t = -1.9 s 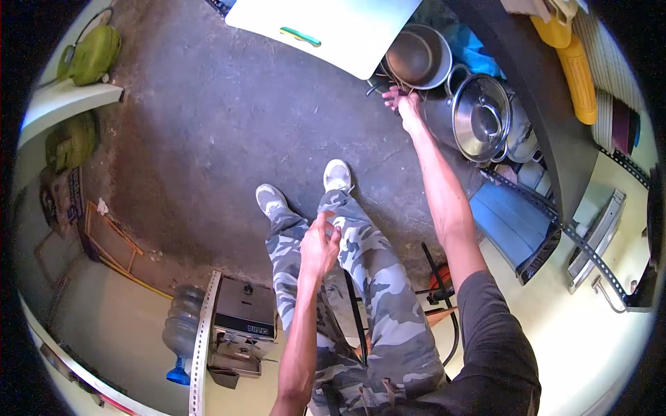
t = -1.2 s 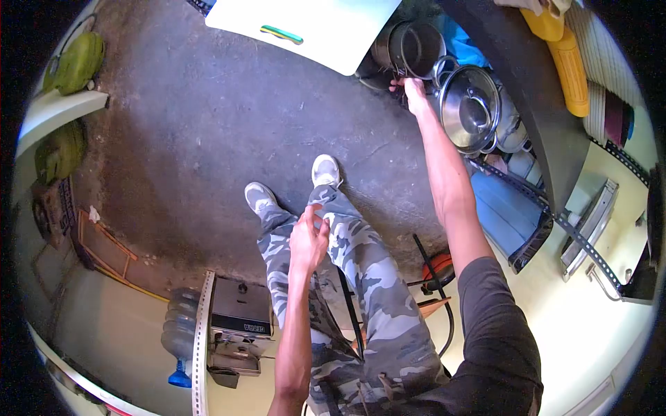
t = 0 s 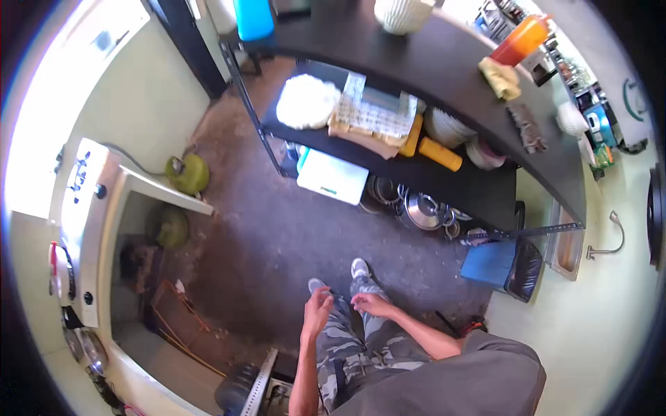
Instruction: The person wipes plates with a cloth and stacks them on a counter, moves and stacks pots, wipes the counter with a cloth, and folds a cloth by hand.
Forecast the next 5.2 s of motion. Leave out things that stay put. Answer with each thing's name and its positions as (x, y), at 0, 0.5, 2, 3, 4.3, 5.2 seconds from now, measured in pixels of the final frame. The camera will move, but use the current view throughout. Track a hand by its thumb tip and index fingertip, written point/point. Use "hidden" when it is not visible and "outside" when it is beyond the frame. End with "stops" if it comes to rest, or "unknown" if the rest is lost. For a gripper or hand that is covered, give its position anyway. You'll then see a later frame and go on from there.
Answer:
yellow cloth: (499, 78) (499, 78) (490, 42) (492, 32) (482, 56) (482, 56)
left hand: (330, 298)/(328, 289) (324, 309)/(323, 295) (486, 48)/(487, 26) (490, 34)/(491, 22) (502, 74)/(494, 53) (273, 408)/(255, 406)
right hand: (355, 307)/(352, 304) (351, 300)/(344, 293) (524, 129)/(531, 121) (525, 128)/(531, 119) (527, 128)/(532, 121) (272, 408)/(260, 410)

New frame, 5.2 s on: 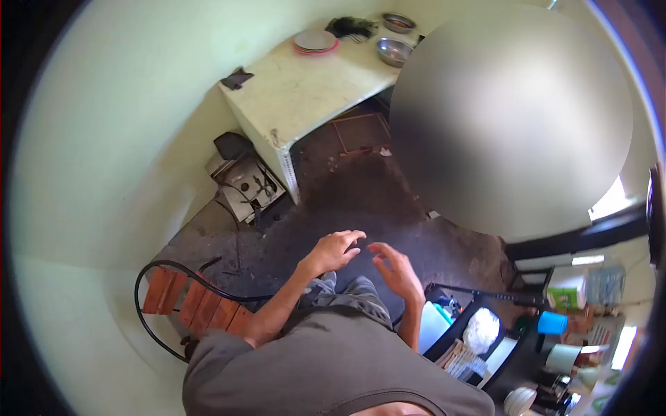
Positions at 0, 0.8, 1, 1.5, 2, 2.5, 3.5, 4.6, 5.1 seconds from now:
dark grey cloth: (236, 78) (236, 78) (236, 78) (236, 78) (227, 99) (252, 137) (331, 121) (340, 102) (344, 85)
left hand: (358, 250)/(363, 235) (338, 128)/(336, 122) (314, 111)/(311, 106) (273, 109)/(268, 105) (273, 108)/(267, 106) (294, 125)/(292, 123) (339, 132)/(336, 135) (347, 134)/(344, 130) (350, 93)/(342, 86)
right hand: (375, 261)/(372, 248) (387, 115)/(383, 110) (377, 108)/(372, 105) (280, 75)/(279, 76) (233, 93)/(231, 92) (255, 119)/(251, 123) (321, 105)/(318, 105) (340, 77)/(337, 81) (332, 78)/(340, 77)

